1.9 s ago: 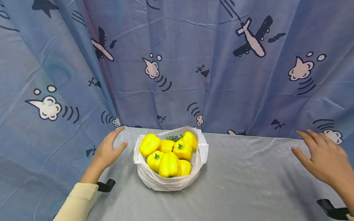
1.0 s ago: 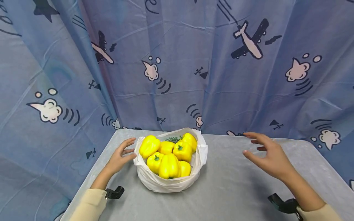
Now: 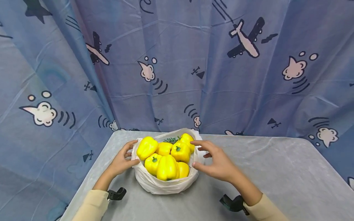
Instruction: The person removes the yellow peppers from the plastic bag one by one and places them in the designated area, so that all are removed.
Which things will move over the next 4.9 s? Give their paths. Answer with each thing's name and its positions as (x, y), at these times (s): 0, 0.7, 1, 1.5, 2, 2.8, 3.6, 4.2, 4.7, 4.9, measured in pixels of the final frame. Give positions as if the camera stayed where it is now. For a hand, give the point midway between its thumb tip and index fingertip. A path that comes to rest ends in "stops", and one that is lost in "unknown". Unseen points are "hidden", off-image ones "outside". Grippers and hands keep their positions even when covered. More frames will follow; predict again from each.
yellow bell pepper: (167, 168) (167, 168) (167, 168) (167, 168) (166, 169) (170, 162) (183, 148) (201, 135) (211, 136) (214, 137)
right hand: (198, 153) (178, 159) (173, 164) (172, 166) (171, 166) (175, 160) (189, 146) (208, 133) (218, 133) (220, 134)

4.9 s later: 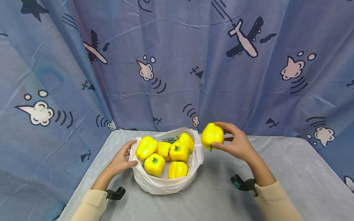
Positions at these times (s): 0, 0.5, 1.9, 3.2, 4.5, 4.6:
yellow bell pepper: (212, 136) (218, 141) (222, 149) stops
right hand: (219, 134) (225, 138) (229, 145) (230, 145) (214, 133) (212, 132)

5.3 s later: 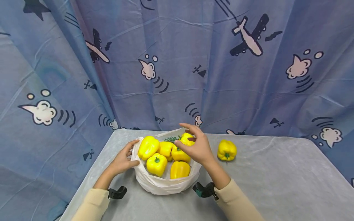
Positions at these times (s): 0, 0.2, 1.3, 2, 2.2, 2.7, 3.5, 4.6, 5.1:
yellow bell pepper: (148, 147) (148, 147) (148, 147) (148, 147) (148, 147) (148, 147) (153, 146) (171, 138) (182, 132)
right hand: (183, 133) (176, 135) (155, 141) (152, 145) (152, 145) (153, 145) (159, 144) (177, 137) (188, 132)

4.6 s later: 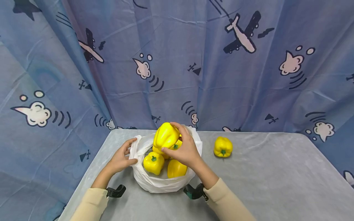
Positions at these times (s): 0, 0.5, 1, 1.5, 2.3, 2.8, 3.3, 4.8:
yellow bell pepper: (166, 136) (177, 131) (192, 125) (208, 122) (232, 128) (241, 134) (241, 142) (241, 150)
right hand: (172, 136) (183, 130) (198, 124) (215, 121) (237, 127) (245, 133) (245, 139) (240, 142)

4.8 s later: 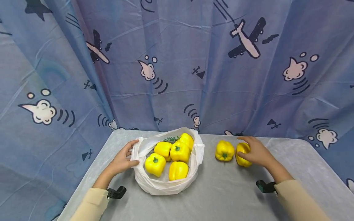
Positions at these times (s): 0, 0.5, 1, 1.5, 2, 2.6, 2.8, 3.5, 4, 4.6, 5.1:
right hand: (242, 145) (231, 140) (221, 137) (209, 140) (191, 145) (173, 154) (169, 156) (160, 159) (159, 162) (158, 162) (161, 159)

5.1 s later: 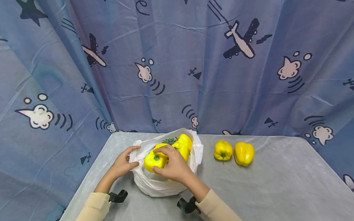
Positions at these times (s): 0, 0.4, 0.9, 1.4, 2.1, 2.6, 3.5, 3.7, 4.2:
yellow bell pepper: (155, 161) (162, 155) (171, 148) (184, 140) (213, 134) (231, 135) (263, 139) (266, 142) (265, 148)
right hand: (160, 160) (167, 153) (177, 145) (190, 137) (220, 130) (237, 130) (270, 134) (271, 136) (272, 142)

